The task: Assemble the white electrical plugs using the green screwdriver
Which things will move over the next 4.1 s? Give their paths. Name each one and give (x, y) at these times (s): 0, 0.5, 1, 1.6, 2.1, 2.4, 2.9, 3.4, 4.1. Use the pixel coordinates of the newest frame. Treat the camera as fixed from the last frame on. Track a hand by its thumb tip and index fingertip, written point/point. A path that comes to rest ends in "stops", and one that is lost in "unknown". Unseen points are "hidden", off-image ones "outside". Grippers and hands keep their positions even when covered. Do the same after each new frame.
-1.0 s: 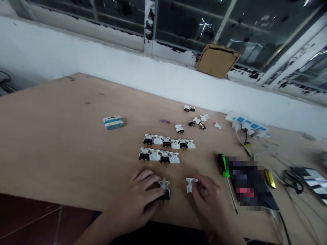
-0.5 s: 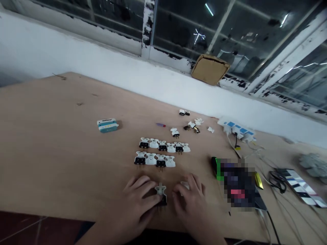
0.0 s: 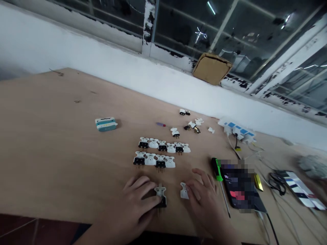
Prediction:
white plug body with black pin block: (160, 197) (161, 207) (162, 202) (161, 204) (164, 200) (169, 203) (181, 191) (181, 178) (182, 162)
white plug cover: (184, 191) (184, 189) (183, 186) (183, 199) (179, 197) (176, 196) (189, 188) (193, 162) (190, 163)
left hand: (152, 204)/(163, 203) (155, 210)/(163, 212) (152, 210)/(164, 208) (154, 218)/(169, 196) (158, 207)/(168, 198) (165, 208)/(173, 197) (177, 193)/(186, 186) (182, 169)/(187, 167) (180, 137)/(183, 134)
right hand: (191, 186)/(186, 187) (169, 195)/(163, 198) (175, 199)/(169, 200) (182, 201)/(174, 190) (183, 210)/(173, 198) (182, 213)/(172, 197) (182, 208)/(180, 186) (189, 176)/(185, 163) (206, 182)/(200, 172)

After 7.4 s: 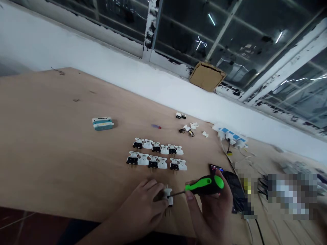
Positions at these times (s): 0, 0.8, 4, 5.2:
green and black screwdriver: (198, 187) (198, 188) (194, 191) (192, 191)
left hand: (164, 205)/(167, 205) (166, 203)/(171, 202) (163, 205)/(171, 205) (161, 209)/(167, 196)
right hand: (190, 191)/(213, 172) (187, 194)/(216, 173) (205, 196)/(207, 174) (199, 197)/(207, 181)

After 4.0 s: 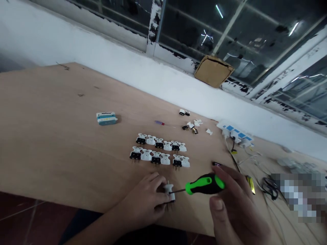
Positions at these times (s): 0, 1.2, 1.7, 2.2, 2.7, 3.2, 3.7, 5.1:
green and black screwdriver: (198, 187) (196, 188) (196, 189) (197, 187) (197, 184) (197, 186) (198, 182) (206, 161)
left hand: (165, 200)/(173, 200) (163, 203)/(169, 191) (163, 205)/(170, 189) (164, 205)/(170, 189) (163, 204)/(170, 191) (163, 205)/(170, 190) (163, 205)/(170, 192) (159, 201)/(174, 185)
right hand: (210, 192)/(212, 170) (203, 194)/(212, 177) (205, 193)/(212, 181) (208, 189)/(215, 182) (202, 188)/(216, 171) (206, 190)/(219, 175) (211, 185)/(218, 168) (203, 157)/(205, 152)

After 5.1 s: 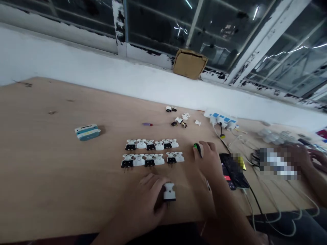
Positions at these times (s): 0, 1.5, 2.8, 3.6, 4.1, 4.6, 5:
white plug cover: hidden (186, 172) (182, 181) (183, 181) (181, 181) (179, 179) (183, 179)
left hand: (159, 203)/(171, 184) (158, 204)/(168, 187) (160, 198)/(170, 184) (161, 198)/(171, 184) (161, 200)/(171, 185) (156, 205)/(168, 196) (157, 208)/(170, 192)
right hand: (194, 150)/(196, 145) (190, 166)/(184, 166) (192, 180)/(184, 170) (185, 176)/(179, 170) (185, 179)/(180, 171) (173, 188)/(168, 188) (178, 189)/(173, 190)

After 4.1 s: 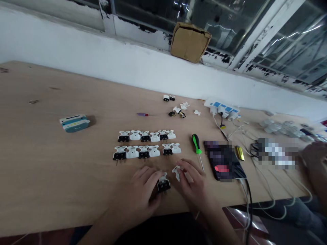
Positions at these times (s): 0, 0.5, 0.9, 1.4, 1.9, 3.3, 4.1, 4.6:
white plug body with black pin block: (163, 183) (162, 190) (163, 189) (168, 192) (154, 192) hidden (112, 179) (112, 179)
white plug cover: (176, 173) (175, 171) (178, 170) (176, 175) (160, 188) hidden (127, 174) (127, 174)
left hand: (155, 192)/(166, 177) (150, 197)/(162, 188) (151, 200)/(164, 184) (164, 199)/(176, 184) (149, 196)/(165, 182) unknown
right hand: (181, 171)/(176, 163) (168, 180)/(163, 180) (173, 181)/(168, 181) (181, 183)/(170, 176) (166, 191)/(156, 186) (240, 168)/(237, 163) (180, 190)/(178, 170) (173, 188)/(175, 166)

